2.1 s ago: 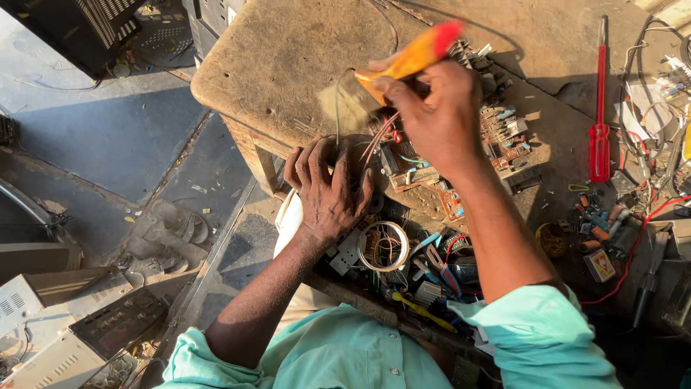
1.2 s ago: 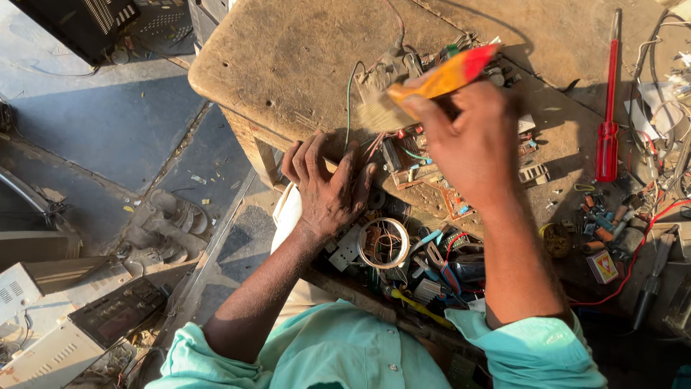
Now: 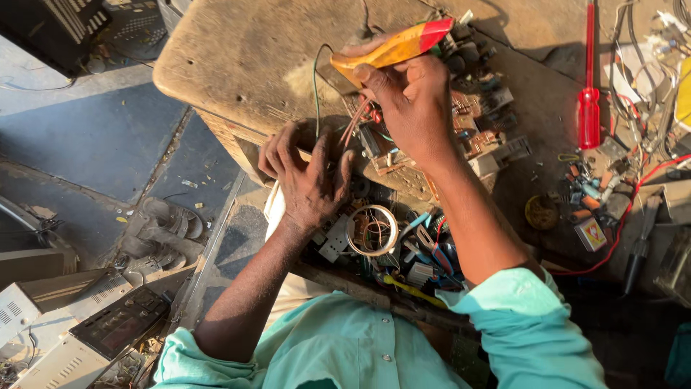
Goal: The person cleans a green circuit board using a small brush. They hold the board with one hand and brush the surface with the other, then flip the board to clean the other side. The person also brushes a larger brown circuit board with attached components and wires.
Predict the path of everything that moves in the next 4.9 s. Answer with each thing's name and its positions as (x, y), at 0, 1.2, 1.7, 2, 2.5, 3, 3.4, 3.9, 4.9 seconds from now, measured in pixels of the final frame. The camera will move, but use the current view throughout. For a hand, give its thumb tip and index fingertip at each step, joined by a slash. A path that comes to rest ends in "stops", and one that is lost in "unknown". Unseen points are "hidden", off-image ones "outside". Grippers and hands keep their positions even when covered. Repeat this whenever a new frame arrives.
orange paintbrush with red tip: (370, 58) (574, 141) (558, 140) (556, 140) (563, 157) (411, 57) (433, 12) (502, 88) (543, 109)
left hand: (348, 158)/(330, 129) (347, 154)/(331, 126) (348, 150)/(332, 123) (343, 151)/(327, 123) (343, 158)/(326, 130) (339, 156)/(323, 131) (338, 152)/(324, 126) (337, 149)/(323, 125) (331, 147)/(320, 125)
right hand: (362, 62)/(362, 49) (559, 151)/(572, 145) (550, 158)/(562, 145) (546, 159)/(556, 153) (556, 164)/(574, 163) (416, 46)/(423, 22) (448, 18)/(456, 1) (510, 89)/(519, 71) (537, 118)/(557, 105)

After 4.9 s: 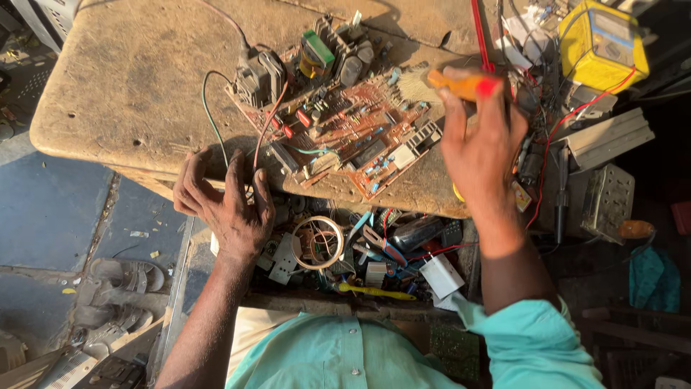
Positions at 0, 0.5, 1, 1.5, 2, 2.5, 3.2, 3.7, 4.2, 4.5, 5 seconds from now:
orange paintbrush with red tip: (448, 82) (490, 79) (452, 80) (460, 35) (424, 67) (434, 75) (443, 106) (512, 63) (518, 58) stops
large brown circuit board with components and wires: (337, 111) (337, 111) (337, 111) (337, 111) (337, 111) (337, 111) (337, 111) (337, 111) (337, 111) (342, 101) (339, 131)
left hand: (260, 170)/(240, 151) (259, 165)/(241, 145) (256, 167)/(238, 146) (255, 166)/(237, 146) (257, 165)/(238, 145) (257, 165)/(238, 144) (260, 165)/(239, 145) (259, 164)/(239, 145) (282, 176)/(246, 148) (315, 189)/(291, 159) (260, 168)/(231, 148)
right hand: (445, 91)/(459, 75) (488, 92)/(496, 73) (453, 90)/(460, 71) (436, 41)/(449, 22) (409, 74)/(419, 61) (422, 71)/(437, 64) (434, 111)/(445, 103) (506, 101)/(513, 58) (438, 144)/(451, 111) (443, 137)/(449, 118) (400, 205)/(411, 188)

